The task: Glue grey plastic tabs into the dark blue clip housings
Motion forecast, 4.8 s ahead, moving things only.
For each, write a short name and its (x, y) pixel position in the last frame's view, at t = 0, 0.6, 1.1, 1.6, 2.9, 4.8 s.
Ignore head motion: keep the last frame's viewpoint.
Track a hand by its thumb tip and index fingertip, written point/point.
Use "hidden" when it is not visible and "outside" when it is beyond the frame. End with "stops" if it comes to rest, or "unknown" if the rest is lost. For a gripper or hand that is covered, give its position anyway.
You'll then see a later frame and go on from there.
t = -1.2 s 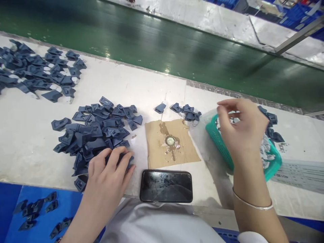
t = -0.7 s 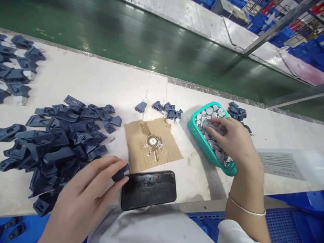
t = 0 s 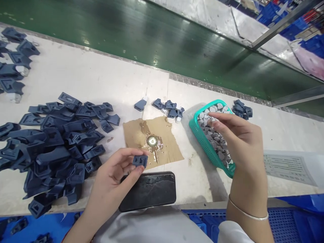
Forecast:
dark blue clip housing: (140, 161) (139, 155) (126, 151) (137, 155) (142, 156) (168, 110)
grey plastic tab: (208, 120) (160, 139) (157, 140) (155, 142) (146, 153) hidden
left hand: (142, 162)/(140, 156) (142, 157)/(144, 149) (129, 151)/(134, 142) (139, 155)/(145, 151) (142, 154)/(148, 160) unknown
right hand: (211, 122)/(208, 117) (161, 136)/(160, 141) (157, 139)/(157, 144) (155, 139)/(154, 145) (146, 148)/(148, 157) (215, 115)/(215, 116)

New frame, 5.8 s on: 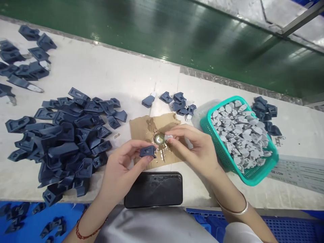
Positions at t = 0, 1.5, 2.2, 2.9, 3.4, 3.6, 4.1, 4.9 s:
dark blue clip housing: (146, 152) (149, 158) (152, 168) (154, 171) (161, 146) (173, 108) (163, 107) (163, 107)
dark blue clip housing: (113, 122) (113, 122) (113, 122) (113, 122) (113, 122) (113, 122) (112, 128) (138, 151)
grey plastic tab: (169, 138) (173, 145) (161, 161) (164, 168) (174, 141) (181, 113) hidden hidden
left hand: (152, 153)/(150, 148) (153, 159)/(162, 161) (159, 169)/(158, 184) (164, 172)/(149, 188) (148, 159)/(152, 151) (118, 133)/(119, 121) (106, 132)/(117, 128) (145, 152)/(139, 148)
right hand: (168, 138)/(164, 137) (175, 146)/(172, 141) (162, 161)/(160, 159) (163, 166)/(163, 171) (173, 136)/(173, 140) (182, 112)/(184, 113) (238, 121)/(231, 115) (227, 122)/(228, 119)

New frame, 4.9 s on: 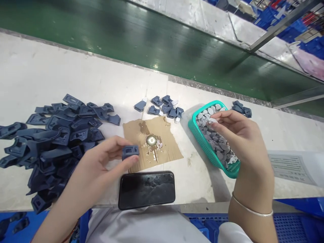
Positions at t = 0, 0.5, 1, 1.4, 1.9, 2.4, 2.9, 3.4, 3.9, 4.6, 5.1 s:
dark blue clip housing: (131, 151) (140, 148) (142, 150) (143, 152) (137, 148) (139, 151) (143, 154) (146, 153) (143, 153) (165, 120) (162, 111)
dark blue clip housing: (114, 119) (114, 119) (114, 119) (114, 119) (114, 119) (114, 119) (114, 119) (114, 119) (114, 119) (114, 119) (117, 126)
grey plastic tab: (213, 121) (166, 135) (157, 138) (152, 141) (159, 143) (152, 151) (155, 149) (153, 148) (152, 148) (173, 122) hidden
left hand: (138, 151)/(132, 149) (148, 151)/(146, 144) (147, 154)/(146, 146) (148, 155)/(148, 145) (141, 146)/(141, 141) (139, 145)/(135, 148) (143, 161)/(141, 164) (141, 158)/(146, 166) (145, 156)/(145, 144) (133, 144)/(135, 129) (116, 131)/(121, 123)
right hand: (208, 122)/(209, 120) (165, 129)/(166, 134) (152, 140)/(155, 147) (153, 139)/(155, 146) (159, 135)/(160, 141) (152, 147)/(152, 149) (155, 138)/(158, 147) (152, 139)/(157, 150) (152, 143)/(155, 150) (170, 119)/(173, 124) (187, 119)/(183, 111)

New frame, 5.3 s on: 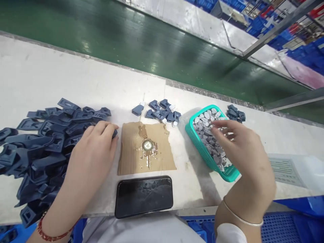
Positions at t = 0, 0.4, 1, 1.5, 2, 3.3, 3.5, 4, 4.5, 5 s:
dark blue clip housing: (114, 133) (114, 131) (132, 157) (134, 154) (136, 158) (140, 166) (140, 165) (138, 165) (141, 166) (142, 166)
grey plastic tab: hidden hidden (205, 130) hidden hidden (147, 157) (147, 157) (144, 157) (148, 158) (147, 160)
left hand: (114, 136)/(118, 132) (116, 136)/(119, 130) (132, 154)/(135, 149) (139, 157)/(139, 149) (143, 159)/(136, 159) (148, 165)/(146, 165) (147, 164)/(145, 165) (148, 164)/(141, 170) (149, 164)/(142, 171) (147, 163)/(142, 173)
right hand: (209, 128)/(207, 127) (206, 131)/(208, 135) (206, 126)/(203, 128) (149, 146)/(149, 152) (148, 146)/(149, 153) (146, 152)/(147, 159) (146, 152)/(146, 158) (143, 153)/(143, 160) (143, 148)/(156, 165) (144, 151)/(152, 166)

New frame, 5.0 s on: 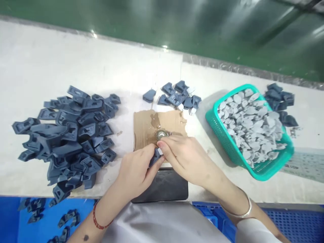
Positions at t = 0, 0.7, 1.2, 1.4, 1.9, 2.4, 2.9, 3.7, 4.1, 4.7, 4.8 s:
dark blue clip housing: (155, 157) (193, 97) stops
dark blue clip housing: (108, 157) (108, 157) (113, 157) (129, 164) (144, 157) (151, 156) (153, 151) (152, 154) (151, 154) (153, 160) (156, 160)
grey plastic tab: (160, 151) (199, 85) stops
grey plastic tab: hidden hidden hidden hidden (236, 111) (189, 126) (180, 133) (164, 146) (162, 148) stops
left hand: (160, 155)/(155, 164) (113, 161)/(114, 148) (116, 166)/(115, 160) (131, 168)/(133, 161) (153, 159)/(148, 151) (161, 158)/(163, 148) (158, 153)/(160, 146) (154, 152)/(160, 156) (154, 152)/(159, 158) (155, 149)/(165, 162) (156, 149)/(165, 165)
right hand: (157, 142)/(166, 158) (195, 100)/(181, 109) (235, 116)/(226, 113) (224, 118)/(222, 113) (239, 109)/(234, 111) (192, 123)/(189, 126) (164, 136)/(164, 141) (165, 141)/(162, 145) (162, 145)/(159, 150) (148, 168)/(147, 137) (151, 163)/(148, 140)

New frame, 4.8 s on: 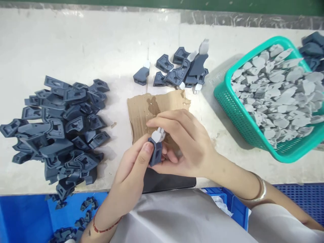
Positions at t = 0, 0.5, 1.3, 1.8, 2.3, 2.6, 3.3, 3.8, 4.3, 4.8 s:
dark blue clip housing: (155, 151) (161, 137) (206, 64) stops
dark blue clip housing: (100, 140) (100, 140) (105, 141) (137, 149) (141, 150) (144, 147) (148, 138) (150, 138) (143, 139) (141, 141)
grey plastic tab: (158, 135) (166, 121) hidden hidden hidden hidden hidden hidden hidden hidden
grey plastic tab: hidden hidden hidden hidden hidden (245, 84) (176, 112) (162, 122) (163, 123) (174, 118)
left hand: (151, 139)/(165, 155) (145, 141)/(154, 136) (103, 149)/(108, 134) (137, 150)/(136, 143) (140, 144)/(140, 141) (139, 143)/(144, 138) (156, 143)/(152, 136) (157, 142)/(151, 133) (155, 142)/(154, 128) (148, 142)/(141, 136)
right hand: (149, 155)/(140, 130) (155, 141)/(159, 120) (240, 60)/(238, 45) (242, 87)/(234, 81) (243, 88)/(237, 84) (242, 87)/(241, 84) (175, 106)/(184, 115) (164, 122)/(170, 132) (163, 121)/(169, 131) (174, 108)/(179, 116)

